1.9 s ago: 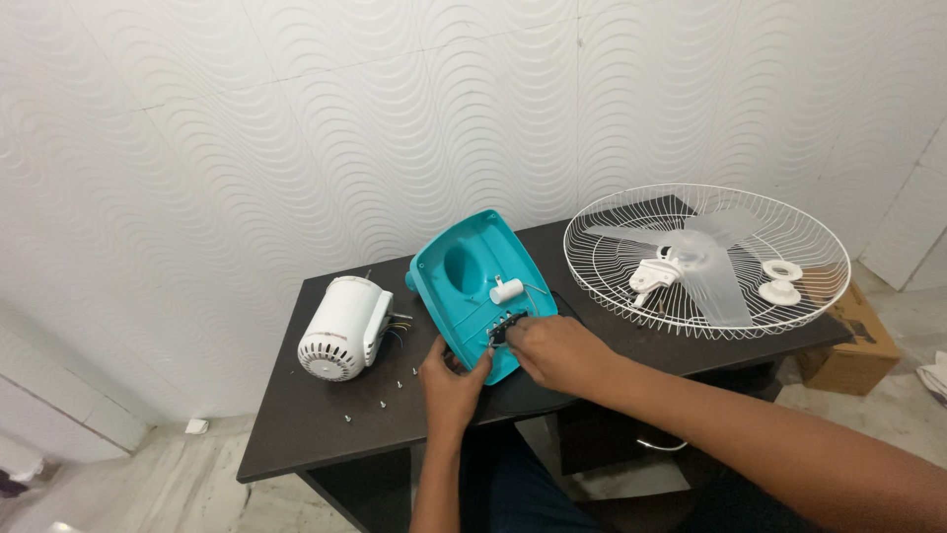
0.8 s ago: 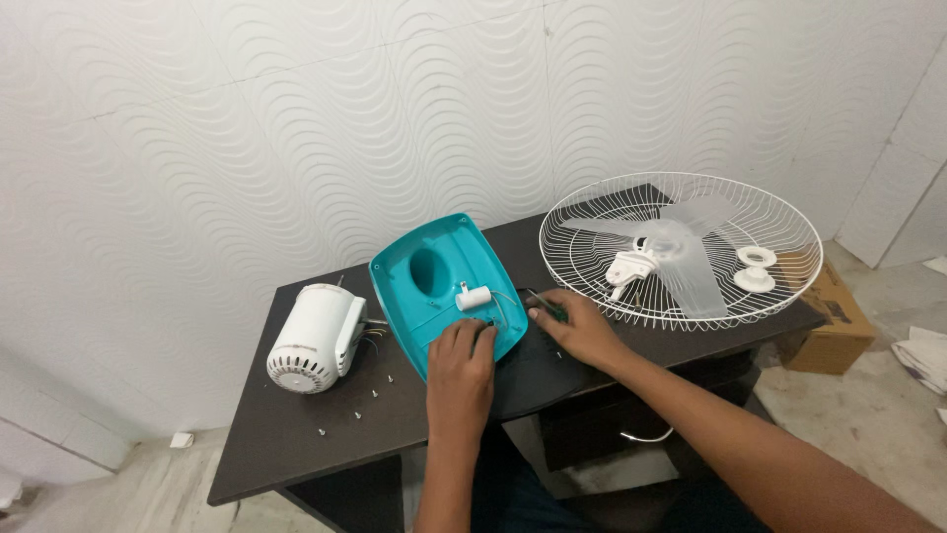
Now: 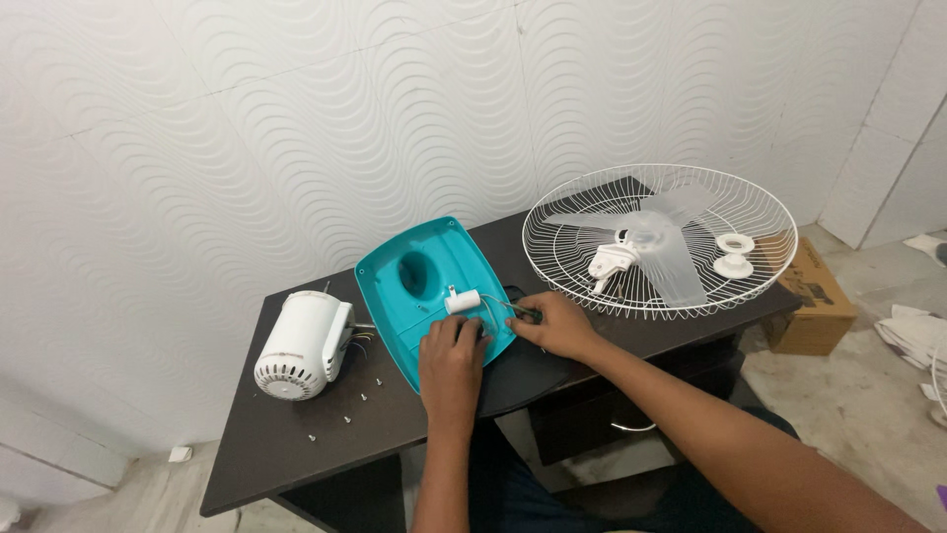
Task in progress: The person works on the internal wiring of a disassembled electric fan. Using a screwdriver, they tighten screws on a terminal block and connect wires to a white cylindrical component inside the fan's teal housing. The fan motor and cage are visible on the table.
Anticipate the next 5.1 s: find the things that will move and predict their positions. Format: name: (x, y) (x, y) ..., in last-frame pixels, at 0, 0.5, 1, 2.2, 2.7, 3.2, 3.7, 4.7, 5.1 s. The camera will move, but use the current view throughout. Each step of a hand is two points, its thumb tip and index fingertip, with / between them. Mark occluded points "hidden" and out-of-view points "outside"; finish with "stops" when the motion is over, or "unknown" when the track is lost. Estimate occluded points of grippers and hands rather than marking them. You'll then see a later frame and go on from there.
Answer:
green-handled screwdriver: (521, 309) (521, 311) (520, 315) (542, 338) (524, 321) (505, 309) (495, 315) (492, 316) (492, 326)
left hand: (487, 340)/(476, 321) (486, 337)/(481, 318) (482, 336)/(476, 314) (481, 337)/(471, 317) (479, 335)/(474, 317) (478, 336)/(469, 314) (480, 339)/(468, 317) (460, 360)/(406, 331) (461, 359)/(406, 332)
right hand: (510, 326)/(525, 329) (510, 326)/(524, 332) (509, 331)/(525, 333) (545, 355)/(542, 343) (515, 341)/(517, 336) (495, 324)/(493, 314) (490, 328)/(490, 322) stops

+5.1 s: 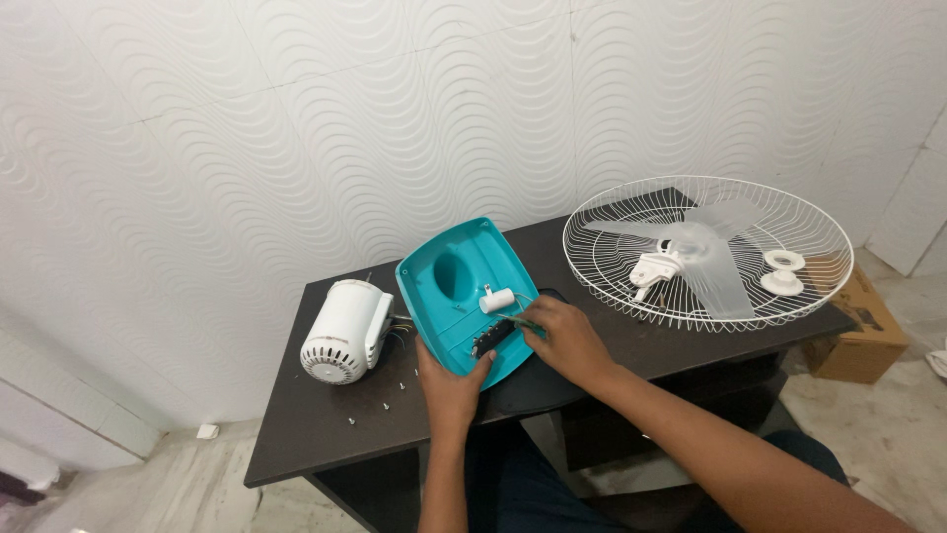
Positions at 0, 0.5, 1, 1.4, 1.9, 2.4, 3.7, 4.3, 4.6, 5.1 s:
right hand: (524, 332)/(519, 320) (521, 329)/(519, 320) (519, 328)/(521, 316) (538, 325)/(534, 310) (542, 329)/(540, 320) (540, 332)/(538, 320) (536, 327)/(543, 319) (535, 330)/(544, 324) stops

